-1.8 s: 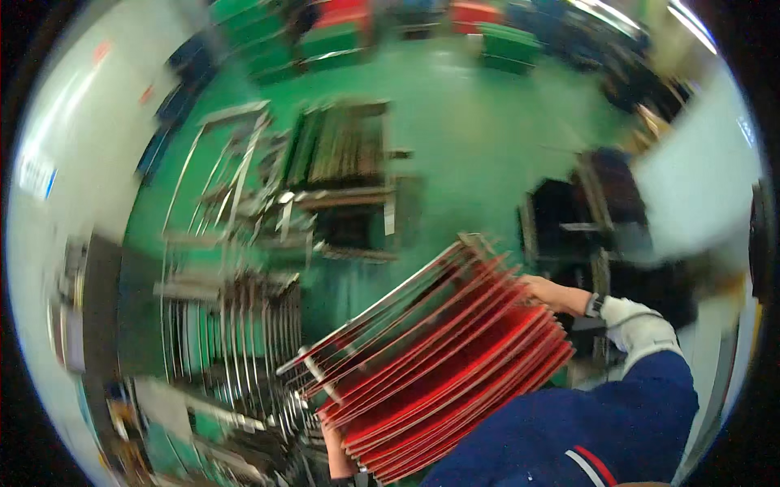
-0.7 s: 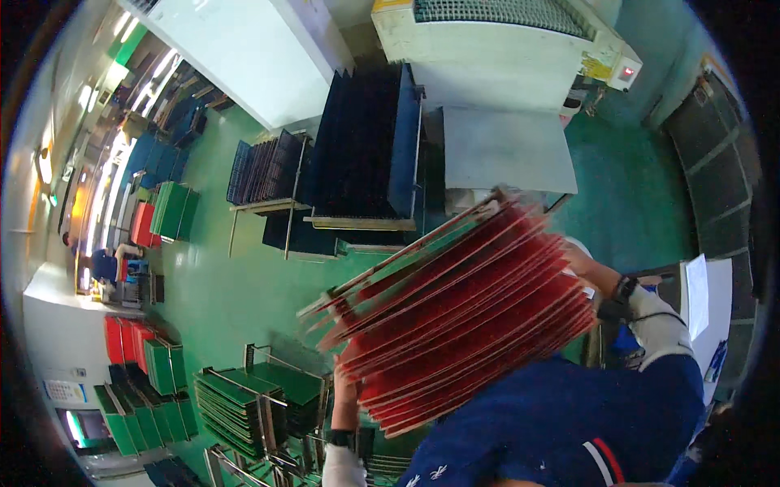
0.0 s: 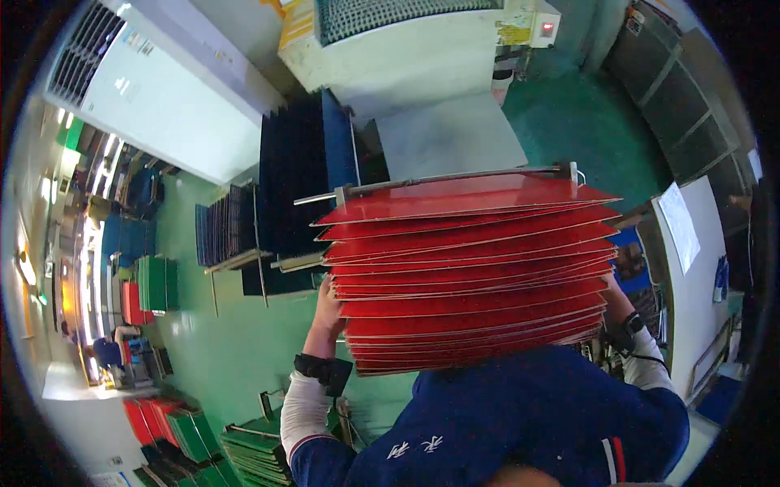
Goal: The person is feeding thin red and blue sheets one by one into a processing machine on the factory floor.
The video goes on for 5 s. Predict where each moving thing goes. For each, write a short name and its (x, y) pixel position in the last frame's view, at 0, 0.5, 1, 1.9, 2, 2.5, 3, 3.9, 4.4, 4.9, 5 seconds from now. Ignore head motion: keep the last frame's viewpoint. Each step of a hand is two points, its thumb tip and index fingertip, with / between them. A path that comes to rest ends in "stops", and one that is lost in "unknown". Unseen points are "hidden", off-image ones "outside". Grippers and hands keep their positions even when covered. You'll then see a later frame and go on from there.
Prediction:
metal rack of red sheets: (469, 274) (465, 216) (432, 170) (438, 147) (443, 140) (460, 117) (452, 111) (444, 99) stops
thin red sheet: hidden hidden hidden hidden hidden hidden hidden hidden (432, 95) (429, 120) (428, 120)
left hand: (353, 293)/(360, 277) (347, 215)/(351, 199) (341, 183)/(345, 168) (330, 176)/(340, 180) (337, 169)/(347, 173) (370, 124)/(378, 141) (378, 105)/(385, 127) (369, 134)/(375, 146) (389, 138)/(383, 145) (394, 146)/(386, 151) (388, 154)/(383, 159)
right hand: (594, 295)/(590, 264) (588, 250)/(580, 233) (566, 191)/(558, 182) (555, 121)/(547, 123) (553, 119)/(543, 117) (559, 106)/(553, 114) (538, 96)/(534, 112) (523, 47)/(520, 52) (474, 103)/(464, 99) (471, 133)/(468, 131) (468, 127)/(471, 127)

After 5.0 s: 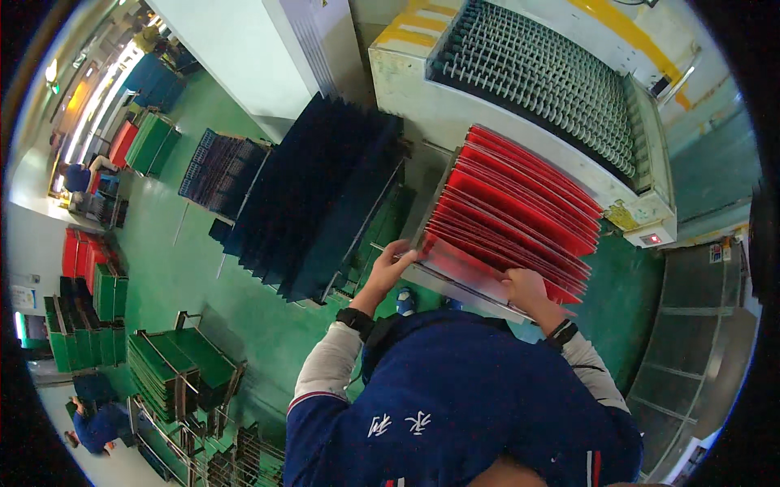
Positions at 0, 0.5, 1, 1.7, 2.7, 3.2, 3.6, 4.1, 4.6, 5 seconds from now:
thin red sheet: (473, 269) (539, 224) (562, 117) (565, 63) (561, 48) stops
thin red sheet: hidden hidden hidden hidden hidden (482, 264) (477, 272) (467, 273) (506, 259) (560, 150)
left hand: (414, 254)/(408, 244) (368, 306)/(366, 314) (381, 311)/(381, 316) (381, 335)/(379, 340) (387, 351)/(386, 347) (377, 345)/(375, 345) (369, 348)/(368, 348) (357, 355)/(359, 357) (366, 355)/(366, 357) (378, 336)/(381, 336)
right hand: (503, 282)/(507, 281) (614, 255)/(612, 252) (609, 164)/(604, 151) (570, 94)/(572, 87) (558, 108)/(555, 105) (507, 267)/(502, 256) (499, 284)/(500, 270) (489, 276)/(492, 271) (534, 253)/(544, 254) (653, 192)/(647, 179)

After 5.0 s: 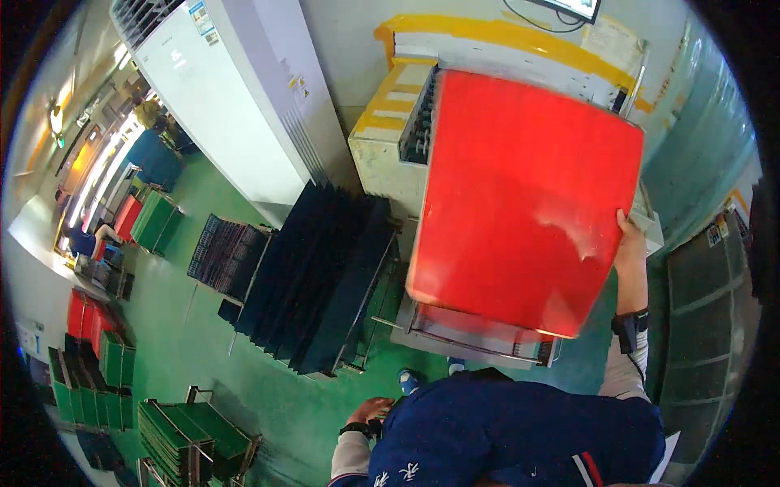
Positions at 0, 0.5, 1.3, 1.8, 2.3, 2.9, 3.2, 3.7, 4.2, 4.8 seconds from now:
thin red sheet: (524, 201) (522, 163) (512, 151) (519, 133) stops
round white-topped stool: hidden hidden hidden hidden hidden hidden (460, 471) (477, 458) (489, 456) (443, 464)
left hand: (389, 401)/(392, 401) (397, 399)/(397, 397) (396, 402)/(398, 406) (397, 410)/(400, 411) (399, 410)/(401, 411) (396, 425)/(400, 428) (397, 457)/(399, 459) (457, 440)/(448, 442) (472, 433)/(470, 434) (438, 436)/(438, 433)
right hand: (620, 211)/(613, 201) (557, 207)/(552, 210) (541, 197)/(531, 207) (533, 205)/(524, 217) (479, 318)/(470, 310) (474, 324)/(464, 307) (496, 309)/(487, 301) (489, 308)/(482, 302) (490, 318)/(484, 310) (481, 322)/(482, 319)

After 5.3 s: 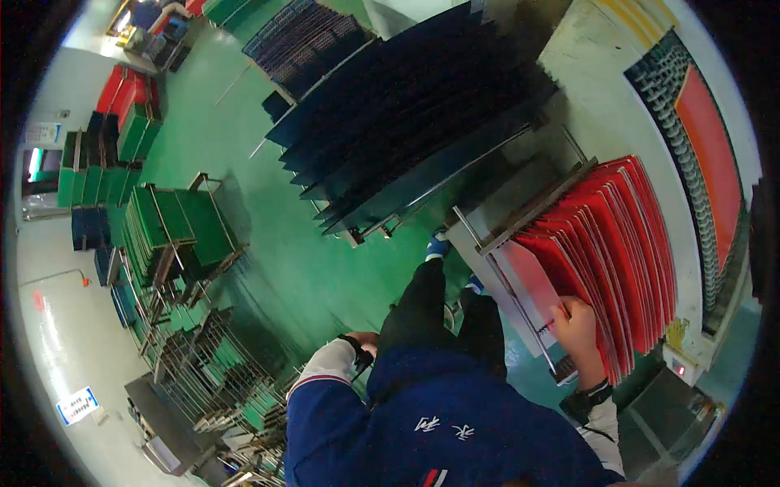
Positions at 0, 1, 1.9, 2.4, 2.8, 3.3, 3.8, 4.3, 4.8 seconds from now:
thin red sheet: (536, 290) (558, 324) (700, 284) (683, 267) (687, 252) (692, 246) (693, 239) (697, 236) (698, 231)
left hand: (380, 357)/(386, 351) (428, 302)/(423, 263) (421, 299)/(420, 274) (416, 297)/(415, 268) (417, 304)/(414, 278) (423, 302)/(419, 276) (418, 299)/(411, 270) (420, 304)/(413, 274) (412, 295)/(407, 266)
right hand: (556, 307)/(558, 300) (575, 311)/(580, 312) (682, 370)/(689, 346) (647, 301)/(639, 293) (653, 281)/(638, 277) (664, 272)/(656, 269) (666, 267)/(659, 264) (670, 262)/(662, 259) (673, 256)/(666, 253)

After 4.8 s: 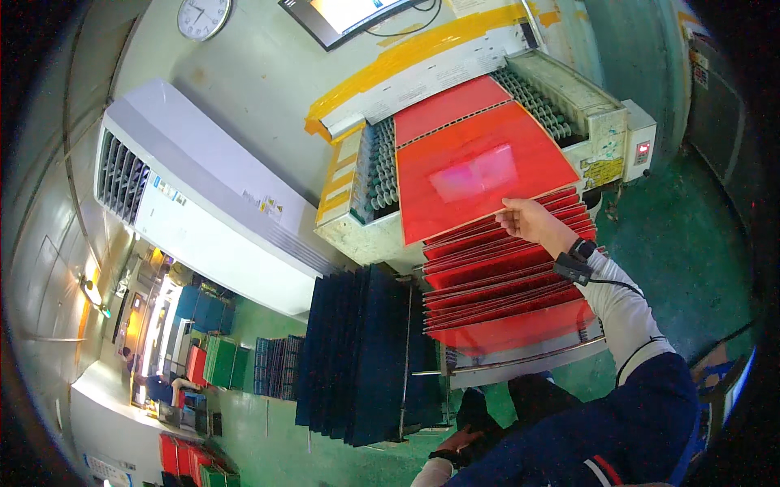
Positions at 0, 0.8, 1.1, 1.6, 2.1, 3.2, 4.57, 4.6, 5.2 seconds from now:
thin red sheet: (480, 173) (475, 166) (478, 167) (436, 194) stops
left hand: (483, 436)/(469, 426) (484, 437)/(475, 424) (487, 432)/(475, 426) (486, 430)/(473, 421) (488, 427)/(472, 417) (465, 441)/(431, 428) (440, 420)/(409, 415) (440, 420)/(409, 415) (437, 429)/(407, 426)
right hand: (505, 200)/(502, 208) (504, 194)/(499, 202) (507, 188)/(501, 200) (506, 311)/(503, 301) (516, 310)/(510, 300) (515, 301)/(512, 280) (517, 299)/(523, 287) stops

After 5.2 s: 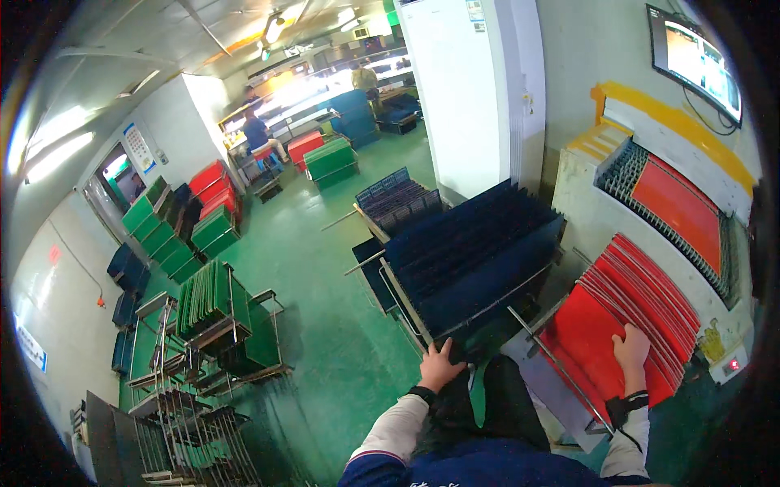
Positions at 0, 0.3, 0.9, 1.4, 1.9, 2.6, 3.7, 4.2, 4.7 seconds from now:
left hand: (464, 364)/(448, 337) (457, 365)/(442, 340) (459, 356)/(445, 338) (454, 358)/(440, 340) (420, 361)/(403, 348) (408, 363)/(389, 347) (408, 349)/(396, 349) (420, 347)/(410, 348) (416, 336)/(410, 338)
right hand: (616, 339)/(627, 337) (614, 340)/(624, 337) (619, 338)/(630, 324) (618, 336)/(628, 323) (606, 332)/(615, 324) (609, 332)/(618, 329) (612, 330)/(623, 319) (614, 335)/(623, 322) (612, 339)/(622, 327)

